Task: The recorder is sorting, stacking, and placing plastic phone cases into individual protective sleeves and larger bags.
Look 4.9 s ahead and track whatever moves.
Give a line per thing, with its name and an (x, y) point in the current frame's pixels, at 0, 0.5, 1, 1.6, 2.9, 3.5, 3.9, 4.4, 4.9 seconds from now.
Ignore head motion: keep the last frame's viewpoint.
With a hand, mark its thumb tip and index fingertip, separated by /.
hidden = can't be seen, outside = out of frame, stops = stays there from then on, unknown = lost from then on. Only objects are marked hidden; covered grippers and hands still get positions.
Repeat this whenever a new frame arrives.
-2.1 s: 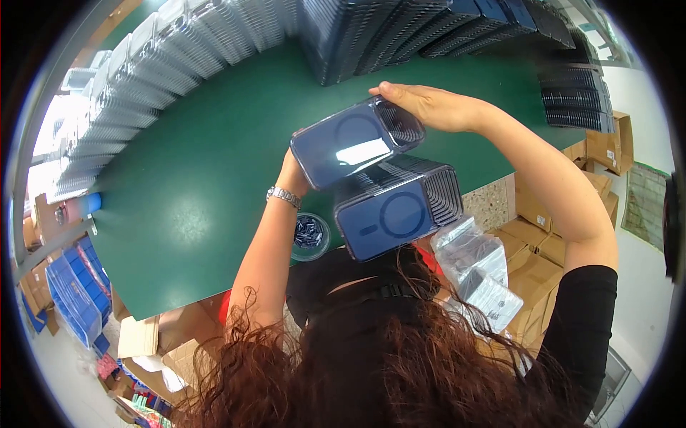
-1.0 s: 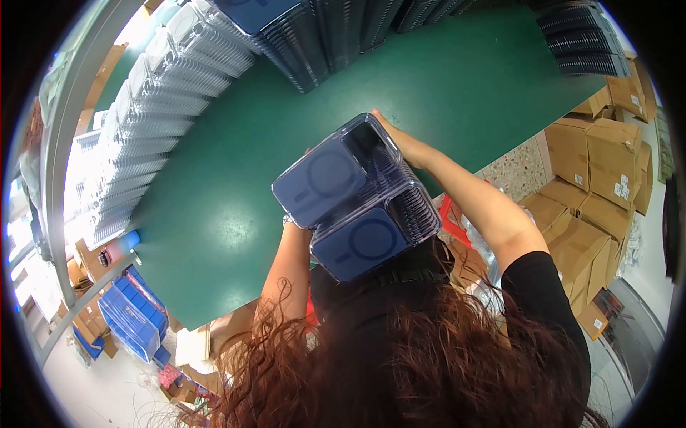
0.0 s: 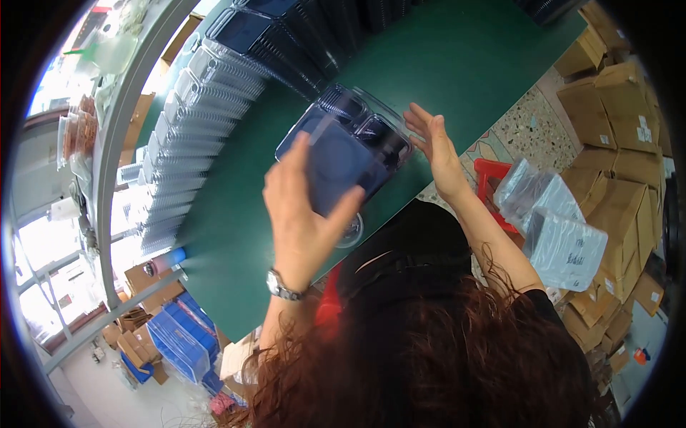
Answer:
stack of blue phone cases: (319, 123) (324, 128) (322, 136) (337, 127) outside hidden hidden outside outside
stack of blue phone cases: (359, 160) (359, 160) (368, 174) (389, 157) outside hidden hidden hidden outside
left hand: (350, 190)/(303, 134) (322, 164)/(288, 109) (283, 141)/(284, 129) (333, 146)/(327, 133) outside outside outside outside outside/(460, 2)
right hand: (442, 116)/(413, 107) (439, 122)/(412, 116) (409, 163)/(395, 175) (398, 144)/(375, 142) (520, 17)/(501, 5) outside outside outside/(536, 1) (498, 14)/(508, 19)

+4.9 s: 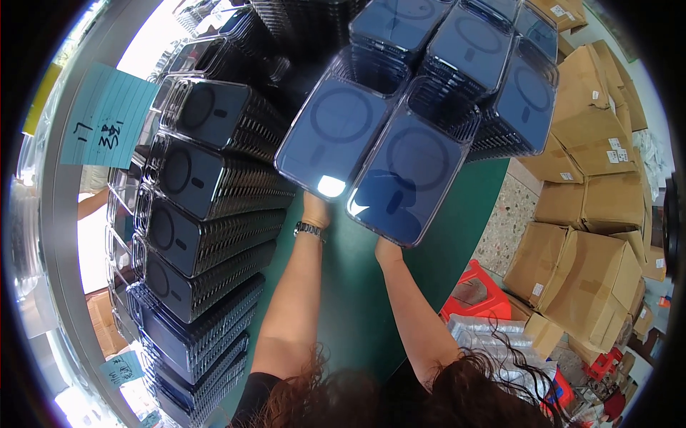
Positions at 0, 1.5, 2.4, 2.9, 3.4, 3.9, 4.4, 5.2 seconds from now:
stack of blue phone cases: (414, 160) (396, 169) stops
left hand: (322, 176)/(329, 173) (326, 250)/(326, 228) outside/(296, 425) outside outside outside outside (356, 426)/(354, 415)
right hand: (379, 202)/(400, 186) (360, 276)/(381, 250) (382, 423)/(385, 411) (390, 409)/(392, 398) (395, 397)/(398, 388) (399, 427)/(401, 421) outside (471, 423)/(460, 420)

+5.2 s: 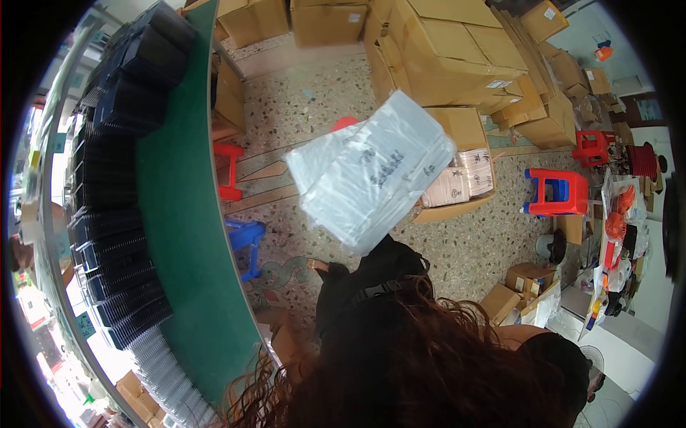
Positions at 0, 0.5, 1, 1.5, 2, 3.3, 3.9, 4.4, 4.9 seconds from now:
large clear plastic bag with handwriting: (377, 171) (377, 171) (382, 173) (374, 175) (255, 316) (223, 372) (228, 341) (236, 335) (231, 363)
left hand: (285, 315)/(281, 306) (299, 304)/(289, 295) (318, 251)/(320, 248) (336, 220)/(334, 220) (265, 371)/(268, 361) (261, 370)/(265, 371) (258, 338)/(267, 338) (266, 321)/(267, 320) (251, 355)/(235, 359)
right hand: (431, 245)/(427, 257) (450, 242)/(441, 258) (451, 122)/(443, 127) (423, 116)/(420, 125) (228, 264)/(240, 257) (173, 334)/(175, 336) (164, 278)/(170, 278) (208, 307)/(210, 309) (208, 342)/(203, 354)

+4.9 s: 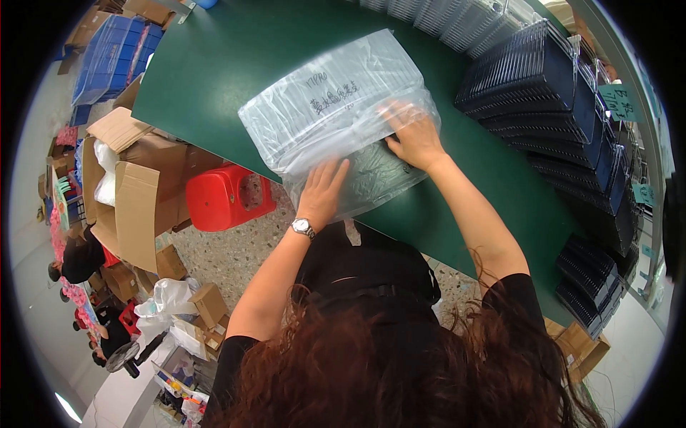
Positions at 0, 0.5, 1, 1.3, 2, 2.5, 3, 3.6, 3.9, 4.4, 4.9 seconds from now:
large clear plastic bag with handwriting: (334, 116) (345, 114) (349, 125) stops
bundle of sleeved phone cases: hidden (392, 158) (470, 217) (466, 209) (462, 203) hidden hidden hidden hidden hidden hidden
bundle of sleeved phone cases: hidden (322, 157) (424, 239) (446, 236) stops
blue phone case: hidden hidden hidden hidden (557, 221) (554, 219) (566, 224) (560, 236) (591, 250) stops
blue phone case: hidden hidden hidden hidden hidden hidden hidden hidden (553, 232) (555, 231) (584, 260)
frosted protective sleeve: hidden hidden hidden hidden hidden hidden hidden (521, 219) (542, 228) (542, 226) (569, 228)
left hand: (335, 186)/(345, 161) (326, 172)/(321, 142) (404, 241)/(424, 223) (431, 244)/(458, 229) (452, 174)/(446, 170) (449, 169)/(444, 169) (453, 171)/(447, 171) (447, 169)/(441, 167) (440, 184)/(435, 183) (438, 176)/(432, 174) (437, 185)/(430, 182)
right hand: (392, 136)/(384, 110) (408, 174)/(400, 147) (473, 237)/(491, 217) (455, 219)/(471, 187) (489, 217)/(486, 210) (489, 213)/(488, 213) (501, 215)/(501, 212) (531, 240)/(534, 242) (483, 224)/(481, 220) (488, 219)/(486, 215) (516, 244)/(516, 244)

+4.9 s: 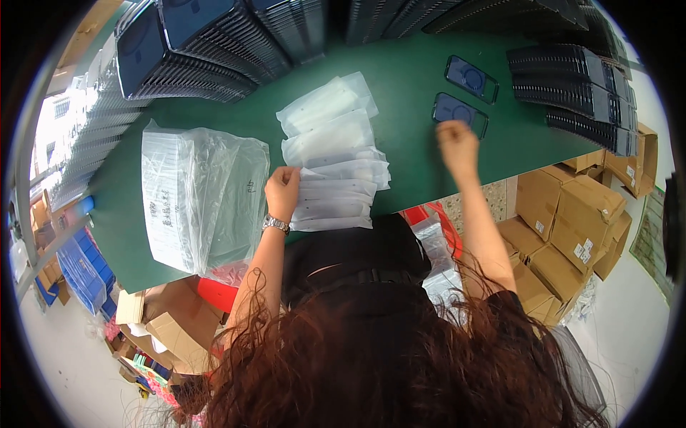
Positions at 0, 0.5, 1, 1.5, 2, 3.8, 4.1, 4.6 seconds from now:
blue phone case: hidden (342, 160) (446, 133) (460, 126) (460, 126) hidden hidden hidden
blue phone case: hidden hidden hidden (333, 176) (436, 141) hidden hidden hidden
blue phone case: hidden hidden hidden hidden hidden (339, 196) (340, 194) (441, 121)
frosted protective sleeve: (341, 167) (357, 160) (347, 145) stops
frosted protective sleeve: hidden hidden hidden (352, 175) (346, 160) stops
frosted protective sleeve: hidden hidden hidden hidden hidden (345, 198) (344, 197) (352, 174)
left hand: (294, 168)/(289, 170) (295, 168)/(294, 169) (289, 166)/(286, 162) (294, 170)/(295, 173) (285, 173)/(284, 170) (298, 187)/(298, 187) (298, 182)/(297, 182) (299, 191)/(294, 186)
right hand: (438, 132)/(440, 131) (365, 158)/(370, 155) (473, 134)/(474, 138) (365, 167)/(371, 164) (459, 144)/(462, 148) (372, 184)/(373, 177) (376, 182)/(378, 175) (464, 134)/(465, 130)

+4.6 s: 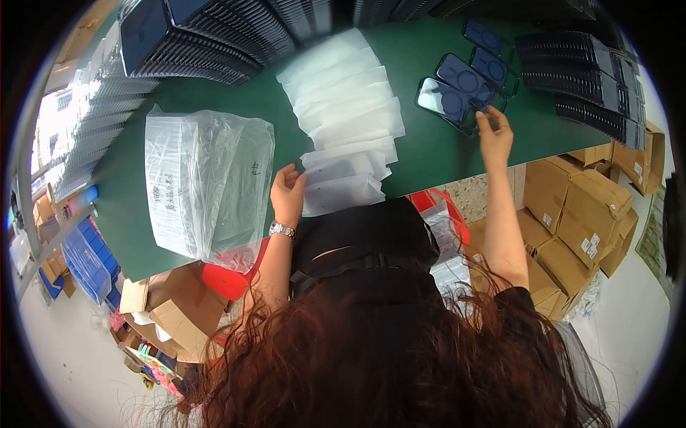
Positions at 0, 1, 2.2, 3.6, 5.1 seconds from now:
large clear plastic bag with handwriting: (207, 187) (207, 187) (207, 187) (209, 184) (151, 235)
blue phone case: (341, 170) (451, 95) hidden hidden hidden
blue phone case: (341, 196) (341, 196) (455, 86) hidden hidden
frosted protective sleeve: (341, 196) (341, 196) (359, 175) hidden (246, 221)
left hand: (303, 174)/(298, 169) (306, 176)/(305, 173) (314, 181)/(315, 179) (171, 235)/(173, 230) (170, 326)/(171, 322)
right hand: (471, 117)/(471, 113) (478, 117)/(478, 117) (481, 103)/(480, 96) (163, 106)/(173, 98) (111, 116)/(115, 114)

